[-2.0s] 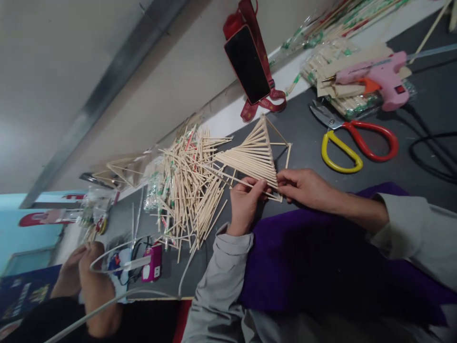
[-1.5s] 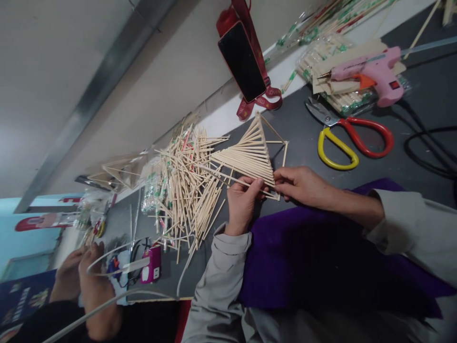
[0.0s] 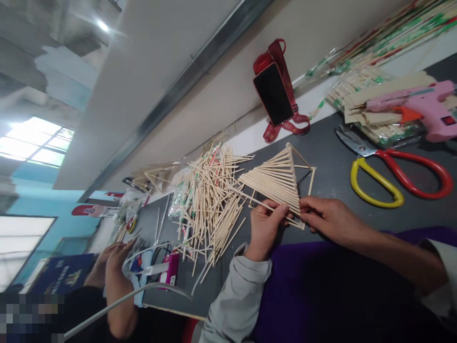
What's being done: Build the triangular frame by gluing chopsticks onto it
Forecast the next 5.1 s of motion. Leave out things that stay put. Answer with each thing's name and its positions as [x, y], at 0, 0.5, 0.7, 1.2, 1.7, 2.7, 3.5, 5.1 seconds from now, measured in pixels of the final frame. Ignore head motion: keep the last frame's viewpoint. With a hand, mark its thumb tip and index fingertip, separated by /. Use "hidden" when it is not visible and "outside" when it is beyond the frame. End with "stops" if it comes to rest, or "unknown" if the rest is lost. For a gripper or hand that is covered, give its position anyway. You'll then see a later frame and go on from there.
wooden chopstick: [263, 204] [268, 203] [267, 202] [269, 201] [266, 198] [265, 199] [262, 186] [270, 243]
scissors with red and yellow handles: [387, 167] [387, 167] [387, 167] [387, 167] [387, 167] [387, 167] [387, 167] outside
left hand: [289, 205]/[285, 212] [291, 203]/[287, 209] [292, 203]/[287, 208] [290, 203]/[287, 209] [290, 205]/[289, 209] [290, 206]/[292, 208] [272, 216]/[272, 217] [269, 243]/[272, 239]
right hand: [302, 216]/[299, 219] [305, 214]/[298, 213] [307, 218]/[298, 213] [305, 217]/[297, 211] [250, 177]/[249, 182] [243, 175]/[243, 179] [258, 143]/[253, 151] [400, 218]/[426, 153]

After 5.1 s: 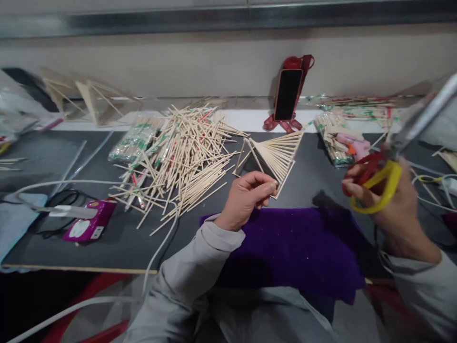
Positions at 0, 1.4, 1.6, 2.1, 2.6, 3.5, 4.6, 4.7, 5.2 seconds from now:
wooden chopstick: [272, 187] [261, 189] [262, 189] [263, 189] [264, 189] [264, 193] [261, 194] [261, 195] [261, 190]
scissors with red and yellow handles: [389, 157] [287, 202] [288, 203] [291, 200] [287, 203] [288, 205] [288, 207] [288, 207] [331, 164]
left hand: [275, 185]/[272, 186] [264, 192]/[263, 192] [264, 191]/[263, 192] [263, 194]/[263, 191] [267, 194]/[264, 191] [268, 197]/[264, 199] [267, 199]/[262, 200] [266, 199]/[262, 201] [260, 191]/[263, 190]
right hand: [343, 188]/[366, 156] [278, 212]/[275, 187] [288, 207]/[275, 187] [293, 204]/[280, 186] [279, 213]/[278, 189] [289, 209]/[274, 192] [280, 217]/[278, 192] [280, 216]/[277, 192] [315, 174]/[330, 156]

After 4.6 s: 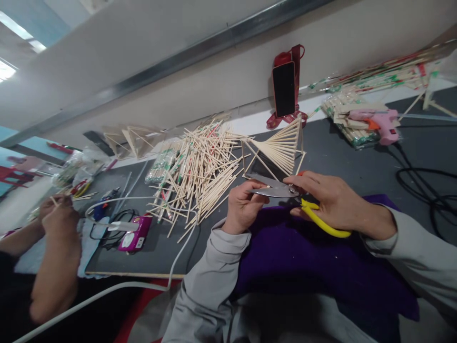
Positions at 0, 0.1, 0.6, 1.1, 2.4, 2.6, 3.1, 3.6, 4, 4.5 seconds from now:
wooden chopstick: [264, 188] [265, 188] [263, 184] [246, 200] [283, 149] [282, 154] [279, 141] [268, 159] [257, 176] [258, 179]
scissors with red and yellow handles: [300, 198] [300, 198] [344, 143] [339, 155] [349, 156] stops
left hand: [269, 192]/[268, 195] [268, 191]/[268, 196] [262, 185]/[267, 183] [242, 167]/[246, 169] [267, 173]/[262, 171] [267, 172]/[263, 170] [272, 173]/[266, 169] [269, 176]/[265, 172] [278, 186]/[277, 187] [285, 192]/[285, 192]
right hand: [292, 211]/[286, 184] [293, 210]/[285, 184] [326, 158]/[340, 134] [338, 152]/[347, 146] [298, 179]/[298, 181] [298, 180]/[297, 181] [301, 178]/[298, 175] [294, 185]/[290, 186] [291, 194]/[280, 195] [297, 196]/[284, 198]

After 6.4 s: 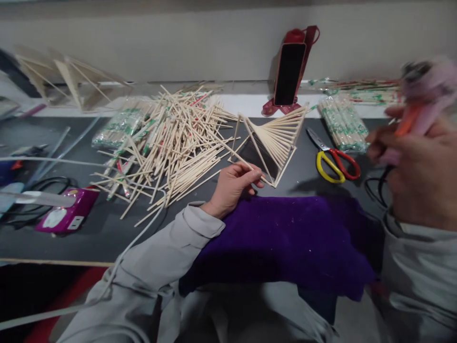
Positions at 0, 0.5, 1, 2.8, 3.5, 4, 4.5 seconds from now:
wooden chopstick: [243, 161] [236, 156] [234, 161] [223, 204] [218, 206] [216, 207] [219, 204]
pink hot glue gun: [421, 103] [364, 166] [346, 184] [254, 194] [247, 200] [244, 201] [248, 199]
left hand: [264, 171]/[259, 175] [253, 167]/[253, 164] [254, 170]/[251, 171] [272, 220]/[273, 227] [261, 216]/[261, 223] [265, 219]/[263, 225] [270, 217]/[265, 224]
right hand: [380, 135]/[387, 114] [353, 183]/[341, 174] [324, 207]/[323, 199] [423, 192]/[414, 180] [368, 120]/[380, 129] [363, 112]/[360, 113] [377, 110]/[374, 107]

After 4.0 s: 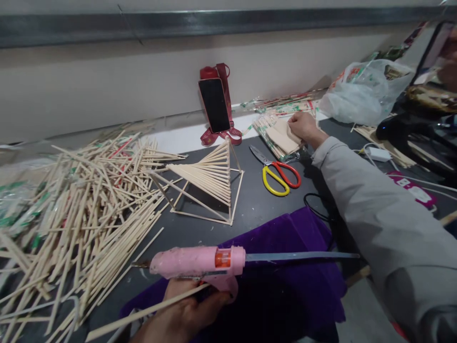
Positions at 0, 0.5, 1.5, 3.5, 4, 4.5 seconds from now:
wooden chopstick: [149, 311] [150, 307] [158, 303] [197, 297] [147, 250] [153, 241]
scissors with red and yellow handles: [276, 171] [276, 171] [271, 171] [275, 132] stops
pink hot glue gun: [201, 264] [202, 262] [208, 258] [245, 256] [266, 202] [257, 223]
left hand: [225, 286]/[226, 294] [227, 284]/[227, 293] [219, 287]/[227, 294] [254, 312]/[254, 302] [170, 252]/[172, 229] [167, 237]/[167, 236]
right hand: [291, 126]/[289, 127] [299, 123]/[297, 120] [281, 184]/[280, 174] [236, 333]/[222, 301] [239, 239]/[239, 216] [252, 256]/[236, 240]

